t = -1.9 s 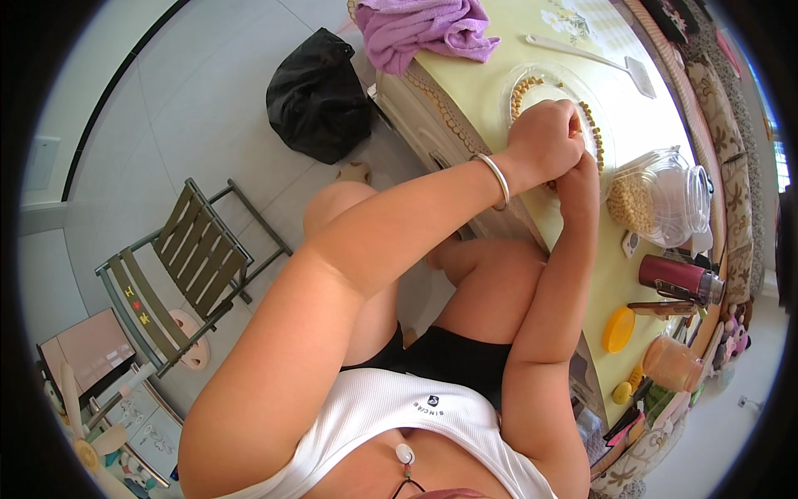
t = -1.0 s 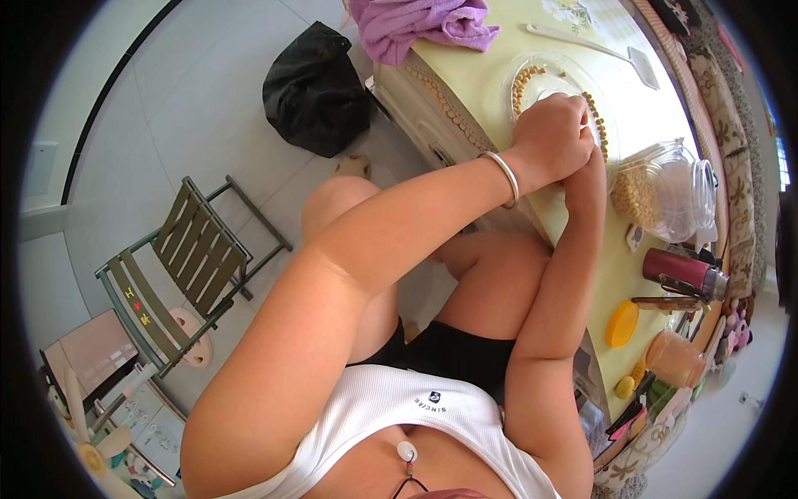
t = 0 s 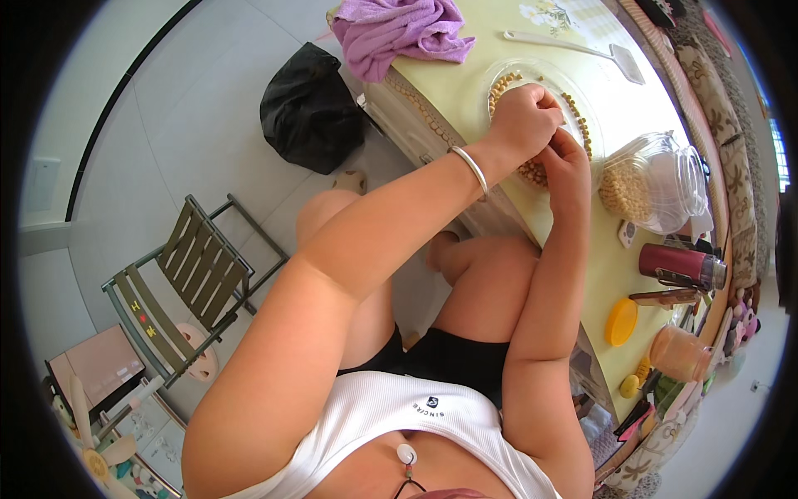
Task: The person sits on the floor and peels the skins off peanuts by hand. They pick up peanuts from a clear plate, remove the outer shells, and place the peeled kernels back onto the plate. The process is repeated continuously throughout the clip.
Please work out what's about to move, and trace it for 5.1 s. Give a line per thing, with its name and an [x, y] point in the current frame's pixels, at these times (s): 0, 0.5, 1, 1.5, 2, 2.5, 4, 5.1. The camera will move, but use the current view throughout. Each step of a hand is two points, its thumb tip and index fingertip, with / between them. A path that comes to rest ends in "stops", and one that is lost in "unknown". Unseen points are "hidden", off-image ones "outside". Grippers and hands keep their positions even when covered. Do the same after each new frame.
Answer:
left hand: [557, 113]/[555, 116] [551, 106]/[552, 107] [552, 118]/[554, 121] [557, 120]/[561, 127] [561, 121]/[562, 129] [563, 124]/[561, 132] [568, 134]/[556, 137] [576, 147]/[560, 141]
right hand: [537, 139]/[533, 129] [549, 134]/[552, 120] [532, 138]/[537, 128] [533, 140]/[537, 129] [535, 142]/[540, 127] [538, 142]/[539, 130] [543, 141]/[541, 127] [557, 143]/[551, 131]

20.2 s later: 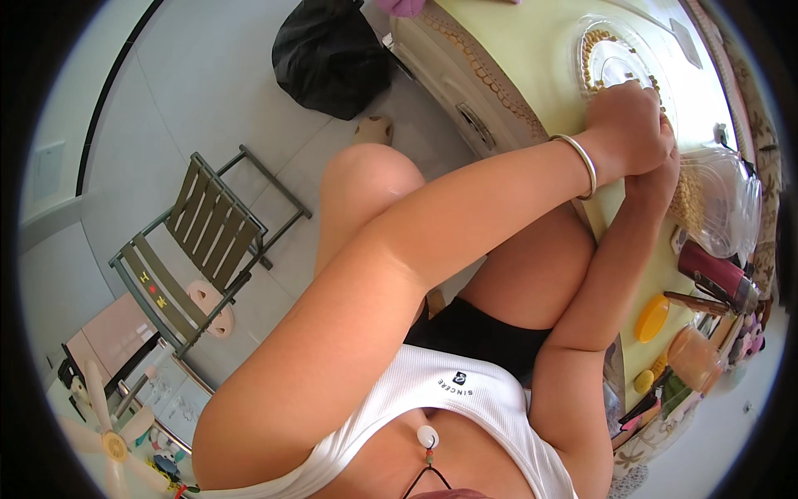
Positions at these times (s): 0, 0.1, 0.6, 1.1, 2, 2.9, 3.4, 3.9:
left hand: [660, 129]/[646, 121] [660, 127]/[646, 118] [652, 125]/[640, 114] [635, 136]/[626, 120] [587, 140]/[589, 119] [616, 133]/[611, 112] [583, 106]/[579, 85] [603, 124]/[600, 117]
right hand: [650, 118]/[644, 102] [649, 117]/[644, 101] [637, 116]/[631, 102] [608, 129]/[608, 116] [599, 140]/[609, 112] [640, 120]/[639, 105] [647, 125]/[648, 114] [655, 129]/[654, 113]

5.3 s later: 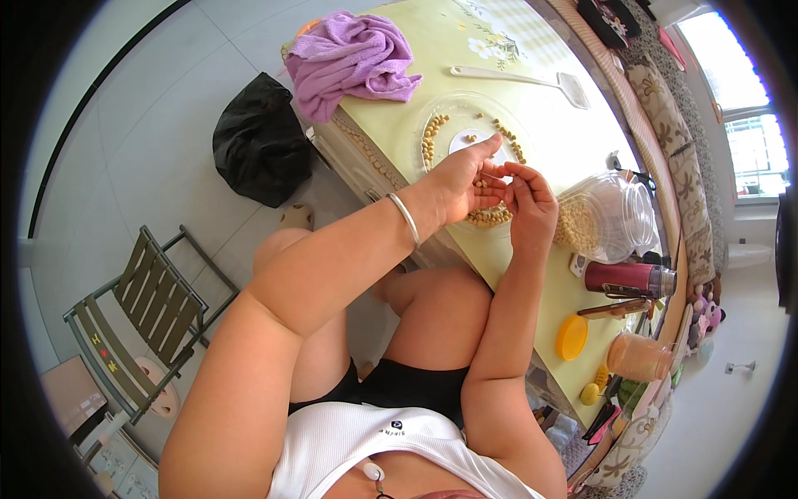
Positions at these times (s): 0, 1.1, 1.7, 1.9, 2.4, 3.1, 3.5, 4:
left hand: [497, 135]/[504, 172] [496, 151]/[505, 176] stops
right hand: [517, 177]/[510, 165] [527, 172]/[517, 163] [507, 179]/[507, 170] [499, 184]/[501, 172] [502, 182]/[504, 174] [486, 189]/[489, 177] [487, 191]/[493, 184] [490, 190]/[496, 185]

